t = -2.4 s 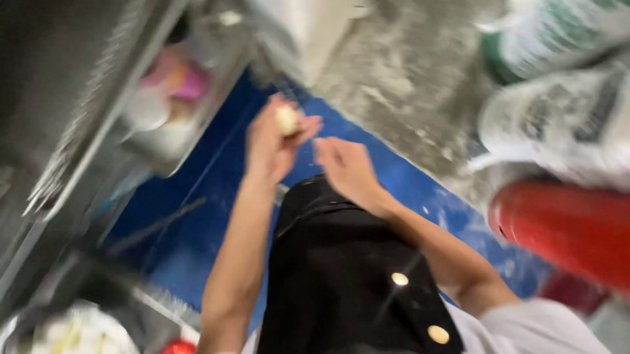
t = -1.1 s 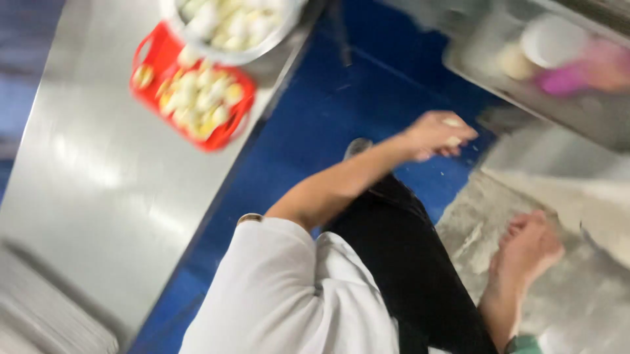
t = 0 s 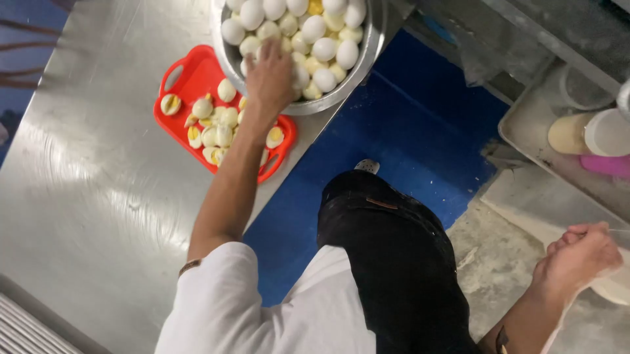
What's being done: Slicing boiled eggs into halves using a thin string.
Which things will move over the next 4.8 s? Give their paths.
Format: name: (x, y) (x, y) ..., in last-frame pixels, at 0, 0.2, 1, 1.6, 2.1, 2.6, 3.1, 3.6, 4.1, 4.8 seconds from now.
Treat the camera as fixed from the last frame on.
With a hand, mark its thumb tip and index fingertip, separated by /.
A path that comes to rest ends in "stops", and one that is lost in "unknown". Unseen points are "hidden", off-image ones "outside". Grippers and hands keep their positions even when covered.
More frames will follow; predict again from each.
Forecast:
thin white string: (619, 231) (617, 230) (610, 228) hidden hidden outside outside outside outside (596, 260)
peeled boiled egg: hidden hidden hidden (293, 30) (568, 249) (612, 282) (616, 279) (610, 288) (553, 248) hidden
left hand: (287, 78)/(292, 56) (286, 89)/(291, 70) (250, 56)/(239, 48) (307, 30)/(286, 26) (576, 238)/(578, 247) (624, 271)/(615, 282) outside/(628, 285) outside/(609, 298) (571, 251)/(576, 259) (225, 75)/(214, 59)
right hand: (596, 230)/(578, 238) (595, 232)/(577, 239) (584, 225)/(565, 231) (582, 233)/(564, 240) (570, 308)/(550, 299) (576, 300)/(548, 299) (581, 304)/(549, 300) (562, 286)/(536, 284) (564, 271)/(554, 282) (529, 227)/(518, 231)

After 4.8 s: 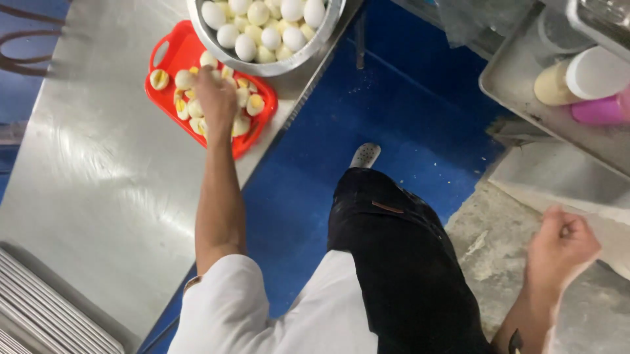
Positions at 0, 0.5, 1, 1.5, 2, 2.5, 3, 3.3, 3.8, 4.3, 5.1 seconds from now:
thin white string: outside (609, 252) outside outside outside (595, 253) (603, 249) (609, 246) (600, 245) outside outside
peeled boiled egg: hidden hidden hidden hidden hidden hidden hidden hidden hidden (452, 98) (615, 288)
left hand: (228, 80)/(217, 66) (480, 169)/(485, 164) (593, 286)/(591, 292) outside outside (563, 168)/(577, 197) (343, 82)/(343, 85) (263, 31)/(262, 27) (272, 48)/(266, 28) (445, 97)/(468, 81) outside/(626, 287)
right hand: (557, 219)/(544, 224) (564, 257)/(543, 249) (588, 300)/(572, 289) (586, 300)/(563, 295) (571, 298)/(547, 294) (539, 274)/(522, 270) (544, 249)/(530, 248) (558, 247)/(546, 249) (556, 247)/(546, 244) (545, 263)/(530, 258) (597, 314)/(566, 309)

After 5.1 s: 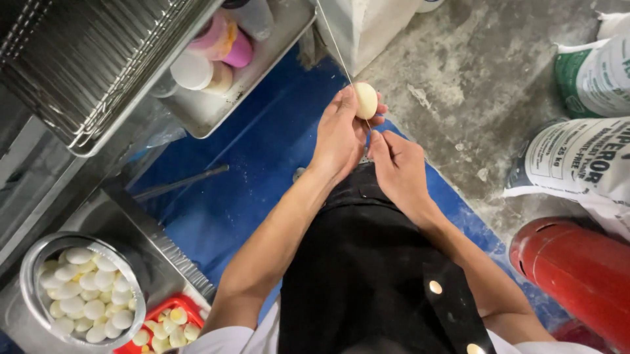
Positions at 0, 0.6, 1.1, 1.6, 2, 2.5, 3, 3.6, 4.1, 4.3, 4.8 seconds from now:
thin white string: (336, 44) (346, 66) (332, 50) (297, 92) (274, 120) (283, 113) (290, 102) (287, 106) (309, 90) (319, 83) (348, 62)
peeled boiled egg: (364, 100) (344, 113) (351, 114) (209, 219) hidden hidden hidden hidden hidden hidden hidden
peeled boiled egg: hidden hidden hidden hidden hidden hidden hidden (67, 337) (219, 174) (304, 136) (371, 111)
left hand: (347, 89)/(368, 87) (325, 84)/(356, 97) (360, 101)/(367, 110) (208, 210)/(204, 209) outside (108, 325)/(96, 326) (93, 277)/(100, 279) (53, 346)/(65, 332) (198, 175)/(216, 160) (284, 130)/(305, 120) (353, 104)/(373, 95)
right hand: (375, 134)/(373, 151) (373, 138)/(372, 159) (357, 140)/(353, 153) (318, 136)/(320, 150) (280, 140)/(289, 153) (283, 135)/(293, 152) (291, 134)/(298, 152) (292, 142)/(300, 159) (365, 136)/(363, 149) (392, 139)/(382, 152) (381, 142)/(377, 156)

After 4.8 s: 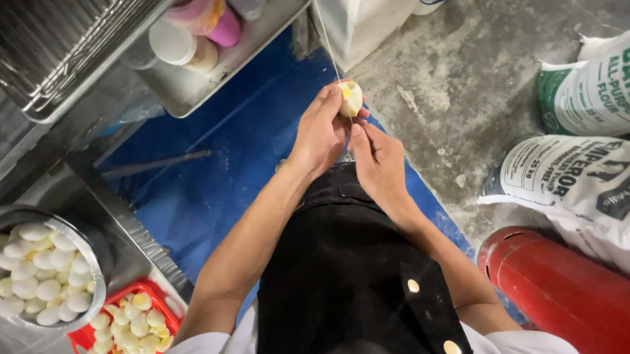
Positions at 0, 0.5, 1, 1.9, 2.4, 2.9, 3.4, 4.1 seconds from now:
thin white string: (329, 44) (329, 47) (338, 60) (306, 91) (292, 105) (281, 93) (316, 81) hidden
peeled boiled egg: (349, 98) (344, 96) (338, 102) (300, 132) (149, 279) hidden hidden hidden
left hand: (332, 88)/(352, 83) (325, 85)/(347, 80) (323, 68)/(351, 92) (299, 114)/(316, 90) (156, 271)/(151, 265) (112, 352)/outside (133, 285)/(116, 280) (140, 275)/(126, 267)
right hand: (356, 128)/(351, 142) (356, 129)/(356, 143) (362, 137)/(360, 155) (336, 150)/(334, 155) (296, 127)/(303, 142) (281, 113)/(289, 131) (314, 101)/(316, 122) (316, 109)/(318, 125)

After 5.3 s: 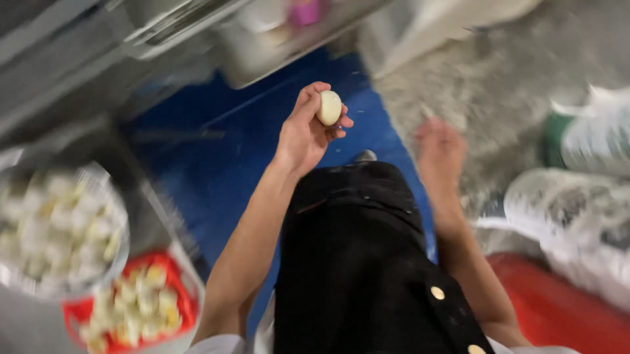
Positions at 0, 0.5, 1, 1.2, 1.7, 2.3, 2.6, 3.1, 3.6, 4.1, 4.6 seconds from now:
thin white string: hidden (427, 42) (413, 48) (420, 52) (404, 59) (324, 131) (323, 98) (339, 101) (368, 105) (353, 106) (369, 99)
peeled boiled egg: (329, 107) (425, 101) (404, 105) (408, 102) (404, 120) (148, 256) hidden hidden hidden hidden hidden
peeled boiled egg: hidden hidden hidden hidden hidden hidden hidden hidden hidden (5, 239) (207, 180)
left hand: (312, 94)/(327, 88) (416, 81)/(433, 89) (400, 73)/(422, 94) (401, 72)/(421, 95) (416, 99)/(428, 108) (142, 256)/(141, 244) (109, 340)/(93, 347) (30, 248)/(31, 247) (48, 188)/(37, 193) outside/(1, 234) (179, 167)/(205, 162)
right hand: (429, 122)/(418, 134) (428, 128)/(417, 142) (417, 137)/(409, 152) (420, 137)/(411, 156) (394, 141)/(386, 153) (344, 112)/(345, 129) (317, 111)/(321, 129) (335, 123)/(334, 138) (364, 136)/(361, 151) (347, 134)/(346, 150) (384, 159)/(378, 169)

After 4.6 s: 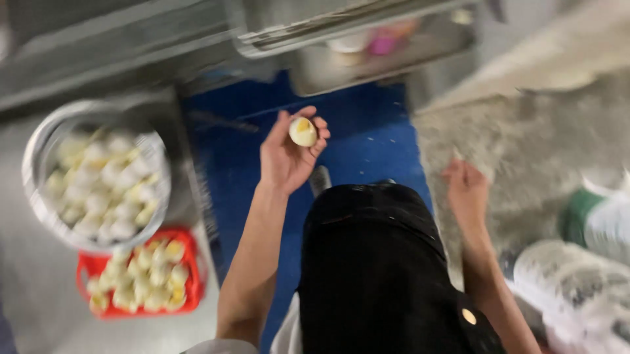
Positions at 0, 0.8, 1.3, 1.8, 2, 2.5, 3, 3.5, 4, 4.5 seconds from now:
thin white string: (469, 97) (516, 86) (516, 86) (518, 89) (498, 91) (460, 101) (425, 111) (440, 119) (459, 127) hidden
peeled boiled egg: (303, 132) (492, 146) (489, 148) (496, 152) (494, 155) (322, 149) (118, 309) hidden hidden hidden
left hand: (281, 112)/(309, 113) (486, 129)/(498, 137) (496, 118)/(506, 138) (514, 134)/(512, 152) (513, 147)/(509, 158) (338, 148)/(337, 147) (125, 279)/(108, 279) (106, 165)/(96, 163) (98, 149)/(85, 150) (97, 195)/(100, 174)
right hand: (458, 163)/(447, 173) (489, 179)/(476, 191) (492, 180)/(479, 193) (486, 184)/(469, 195) (468, 178)/(453, 190) (443, 152)/(438, 160) (405, 124)/(403, 142) (417, 137)/(413, 155) (435, 151)/(426, 166) (423, 160)/(415, 167)

